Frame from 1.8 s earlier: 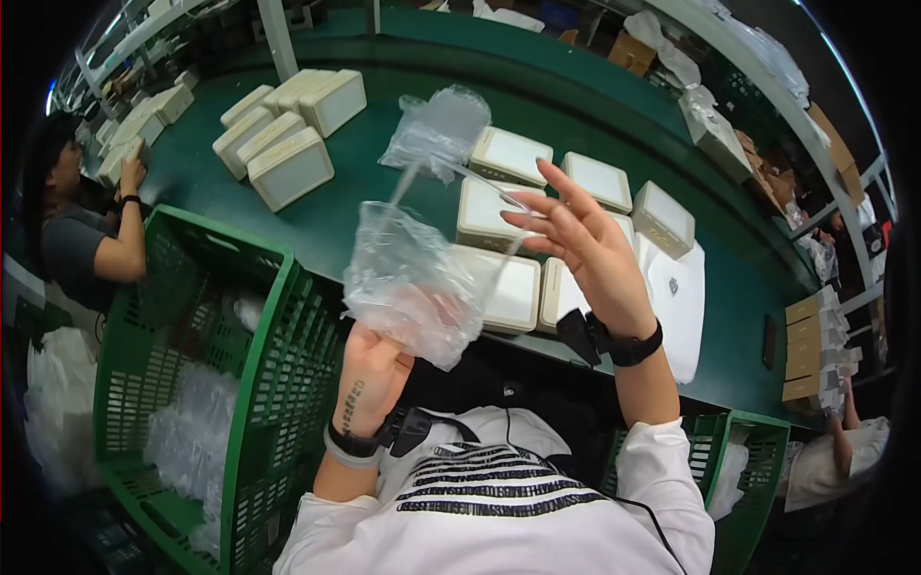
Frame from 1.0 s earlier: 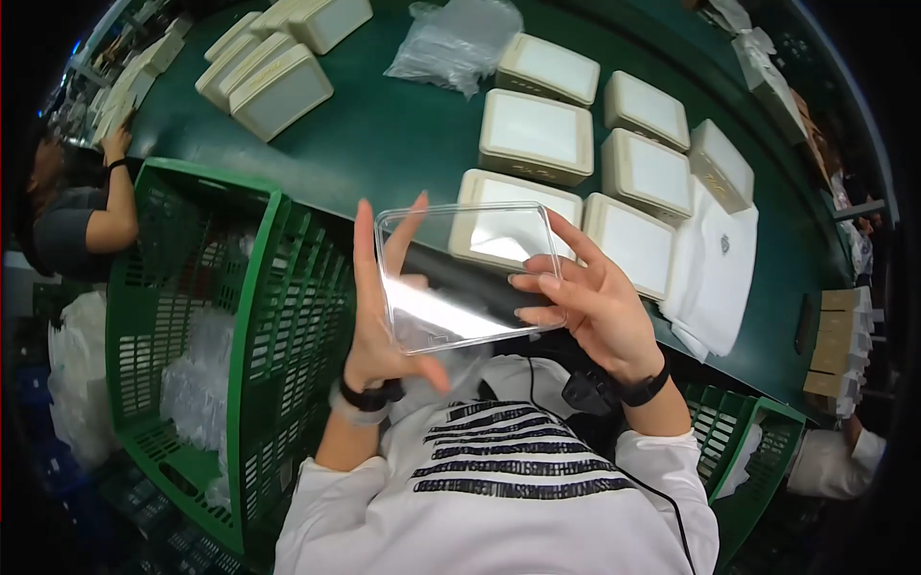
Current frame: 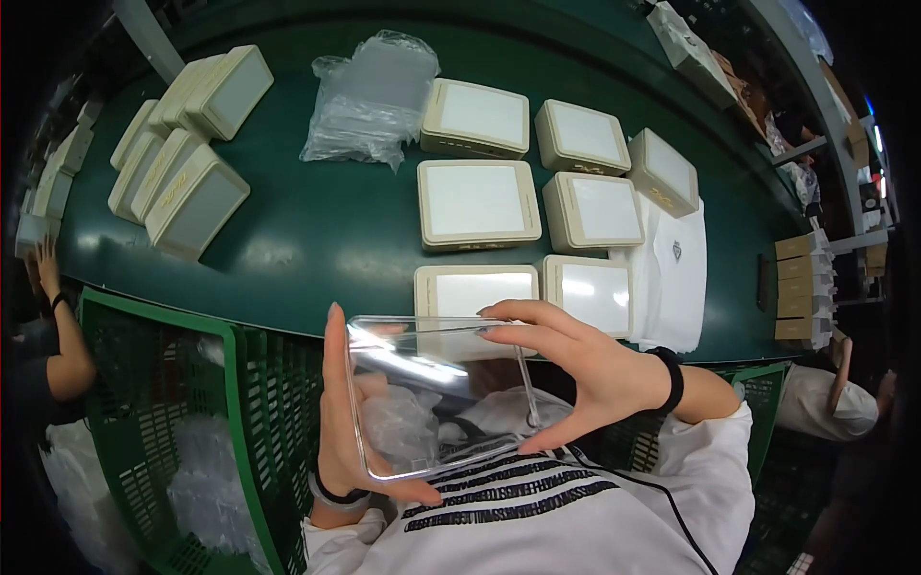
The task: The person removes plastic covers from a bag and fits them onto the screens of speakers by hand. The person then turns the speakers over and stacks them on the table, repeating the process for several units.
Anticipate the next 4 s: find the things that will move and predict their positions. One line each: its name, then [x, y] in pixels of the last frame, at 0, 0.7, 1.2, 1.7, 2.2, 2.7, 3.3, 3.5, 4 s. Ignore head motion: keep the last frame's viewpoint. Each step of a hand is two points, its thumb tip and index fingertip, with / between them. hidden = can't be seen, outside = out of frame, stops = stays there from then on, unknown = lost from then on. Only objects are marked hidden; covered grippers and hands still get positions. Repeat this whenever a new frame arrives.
clear plastic bag: [400, 428] hidden hidden hidden hidden hidden hidden [336, 402] [480, 422]
clear plastic screen cover: [440, 395] [477, 320] [474, 310] [475, 312] [477, 312] [478, 310] [475, 315] [476, 297] [476, 297]
clear plastic screen cover: [440, 398] [376, 438] [391, 381] [400, 361] [408, 360] [424, 363] [371, 347] [375, 360] [579, 304]
left hand: [459, 499]/[334, 313] [413, 478]/[360, 338] [423, 429]/[402, 308] [426, 417]/[406, 286] [431, 415]/[409, 276] [444, 410]/[416, 269] [397, 406]/[360, 256] [383, 469]/[343, 305] [521, 392]/[500, 297]
right hand: [525, 447]/[484, 329] [529, 379]/[508, 288] [527, 371]/[520, 262] [540, 370]/[528, 257] [535, 370]/[531, 248] [542, 371]/[531, 254] [546, 367]/[528, 259] [543, 362]/[526, 255] [633, 309]/[624, 299]

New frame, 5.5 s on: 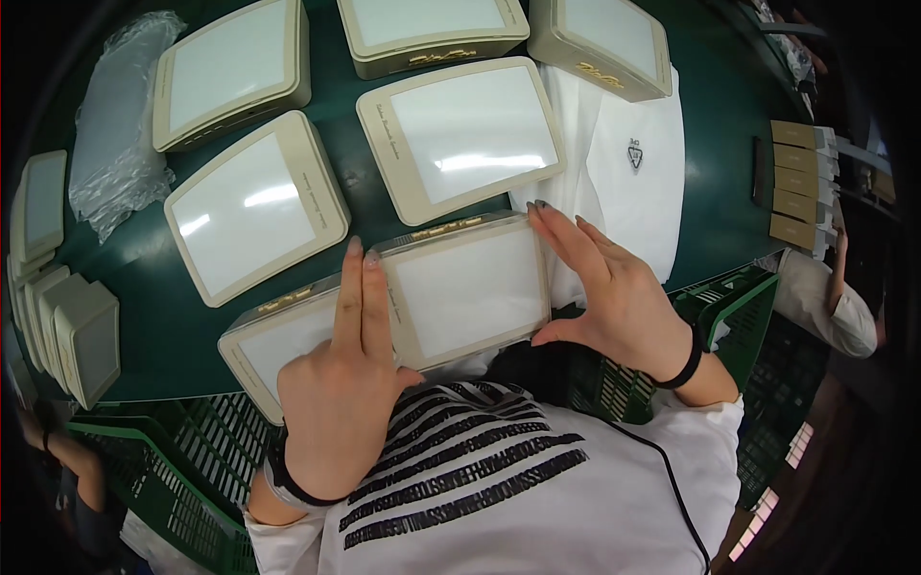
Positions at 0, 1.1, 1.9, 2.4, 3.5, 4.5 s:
clear plastic screen cover: [463, 290] [463, 289] [454, 285] [454, 286] [459, 286] [368, 460]
cream speaker: [463, 290] [463, 290] [463, 290] [470, 301] [463, 305] [345, 490]
left hand: [401, 379]/[367, 265] [403, 374]/[367, 263] [399, 379]/[364, 246] [399, 367]/[364, 267] [376, 441]/[340, 356] [376, 536]/[276, 436]
right hand: [547, 345]/[548, 206] [525, 220]/[512, 212] [572, 222]/[575, 212] [520, 346]/[526, 280] [453, 341]/[391, 282] [414, 552]/[338, 381]

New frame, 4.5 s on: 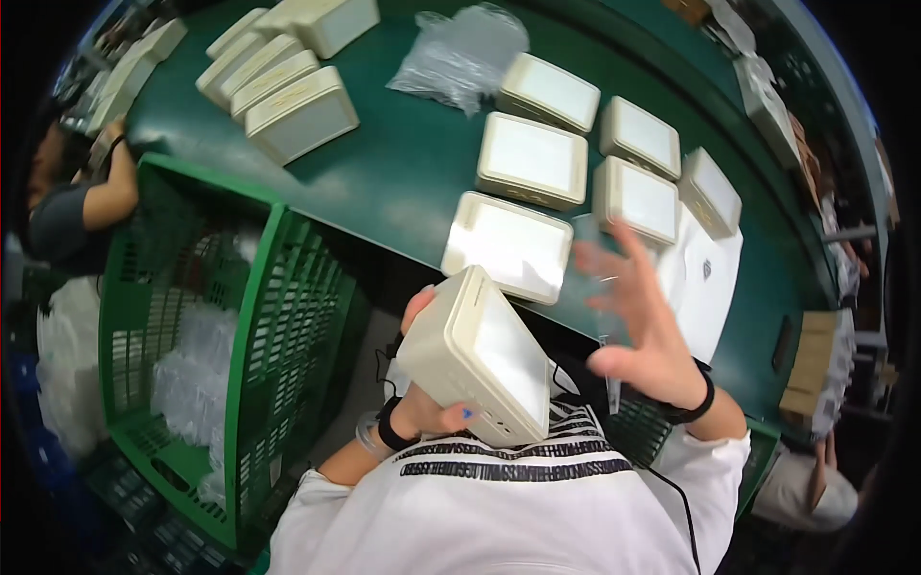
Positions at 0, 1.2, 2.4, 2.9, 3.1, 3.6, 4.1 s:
clear plastic bag: hidden hidden [483, 340] [437, 399] [462, 386] [307, 302] [258, 247]
clear plastic screen cover: [501, 352] [575, 315] [561, 326] [584, 321] [652, 302] [615, 293] [615, 293]
cream speaker: [475, 356] [538, 325] [568, 286] [582, 321] [643, 300] [613, 295] [613, 295]
left hand: [471, 412]/[439, 291] [524, 411]/[491, 265] [472, 331]/[475, 213] [522, 351]/[506, 288] [522, 338]/[520, 299] [242, 289]/[237, 252] [213, 234]/[224, 242]
right hand: [590, 351]/[617, 219] [529, 403]/[552, 284] [623, 366]/[626, 245] [634, 297]/[595, 295] [663, 312]/[645, 309] [676, 302]/[686, 279] [700, 291]/[710, 262]

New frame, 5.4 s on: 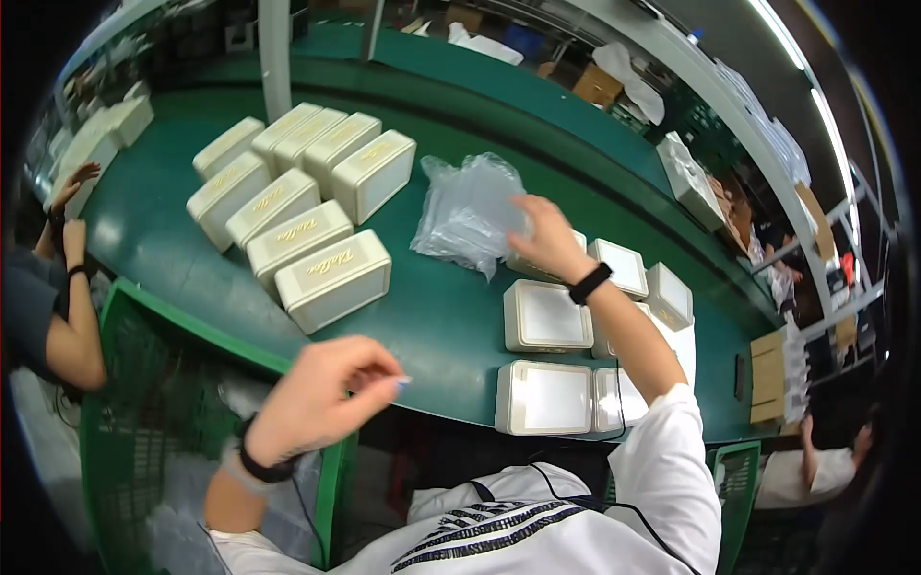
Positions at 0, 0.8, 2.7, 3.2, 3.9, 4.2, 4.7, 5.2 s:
clear plastic bag: [472, 208] [480, 205] [159, 364] hidden hidden hidden hidden hidden
clear plastic screen cover: hidden [485, 206] [625, 332] [549, 298] [584, 394] [631, 334] [611, 266] [617, 265]
clear plastic screen cover: hidden [483, 206] [613, 323] [539, 294] [544, 401] [526, 386] [555, 298] [554, 292]
left hand: [396, 383]/[393, 377] [477, 237]/[462, 271] [119, 376]/[111, 361] [234, 316]/[178, 274] [523, 511]/[512, 345] [548, 403]/[454, 250] [598, 321]/[572, 252] [609, 311]/[568, 254]
right hand: [511, 229]/[514, 197] [530, 192]/[530, 186] [681, 314]/[658, 277] [607, 281]/[585, 260] [570, 443]/[563, 343] [617, 378]/[613, 300] [629, 294]/[622, 244] [624, 298]/[618, 239]

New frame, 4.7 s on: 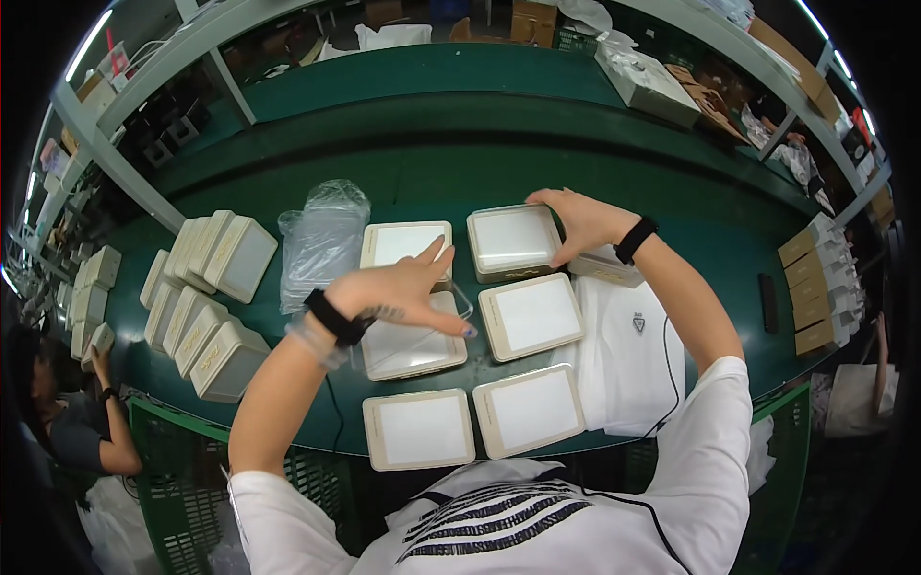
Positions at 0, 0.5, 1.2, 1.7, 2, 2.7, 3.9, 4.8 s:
cream speaker: [407, 252] [407, 252] [407, 252] [407, 252] [407, 252] [407, 252] [409, 254] [525, 204]
cream speaker: [514, 241] [514, 241] [514, 241] [519, 242] [505, 222] [515, 233] stops
clear plastic screen cover: [512, 237] [514, 235] [511, 237] [518, 237] [505, 214] [517, 216] [517, 216] hidden
clear plastic screen cover: [414, 316] [436, 301] [457, 308] [329, 353] [271, 443] [423, 235] [415, 252] [530, 193]
left hand: [464, 332]/[443, 246] [502, 304]/[466, 240] [508, 302]/[462, 275] [262, 272]/[337, 216] [173, 422]/[230, 353] [323, 222]/[296, 171] [370, 291]/[379, 222] [274, 431]/[270, 386]
right hand: [555, 261]/[531, 200] [554, 266]/[524, 196] [561, 269]/[522, 199] [538, 274]/[497, 206] [524, 255]/[485, 192] [452, 234]/[456, 229] [436, 287]/[410, 219] [543, 230]/[509, 166]

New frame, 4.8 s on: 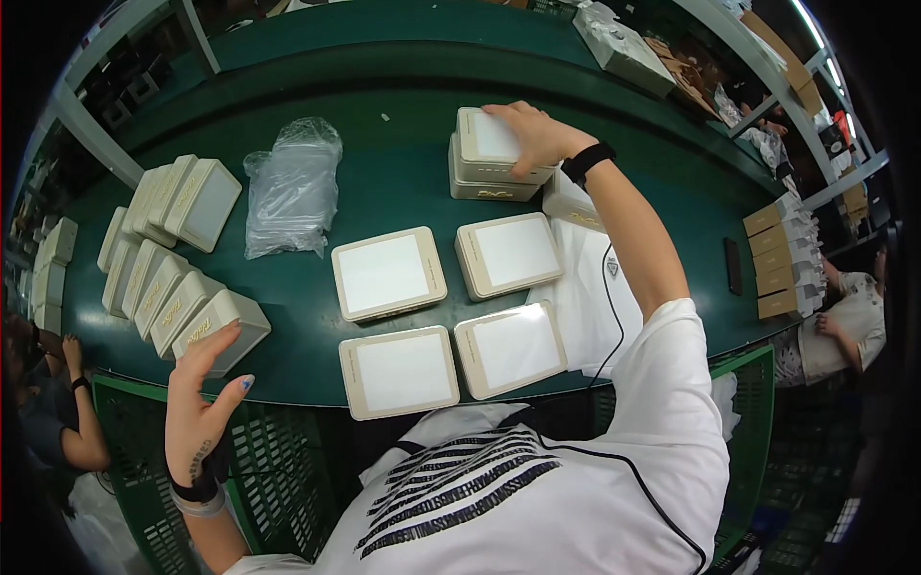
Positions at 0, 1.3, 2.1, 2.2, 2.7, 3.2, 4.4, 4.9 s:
clear plastic screen cover: [511, 349] [505, 352] [538, 45] [535, 67] [535, 296] [635, 100] [517, 106] [517, 106]
cream speaker: [511, 349] [504, 353] [529, 69] [526, 84] [526, 300] [625, 110] [513, 116] [513, 116]
cream speaker: [509, 254] [509, 254] [509, 254] [509, 254] [509, 254] [511, 188] [505, 258] [513, 243]
clear plastic screen cover: [504, 137] hidden hidden hidden hidden [514, 120] hidden hidden
left hand: [243, 386]/[237, 334] [237, 399]/[239, 376] [271, 408]/[268, 385] [278, 421]/[276, 398] [450, 222]/[461, 104] [471, 234]/[497, 131] [390, 313]/[398, 222] [406, 338]/[402, 243]
right hand: [517, 173]/[485, 109] [529, 392]/[469, 335] [547, 105]/[507, 40] [559, 130]/[514, 44] [569, 337]/[503, 265] [635, 151]/[626, 64] [522, 295]/[484, 228] [511, 299]/[489, 235]

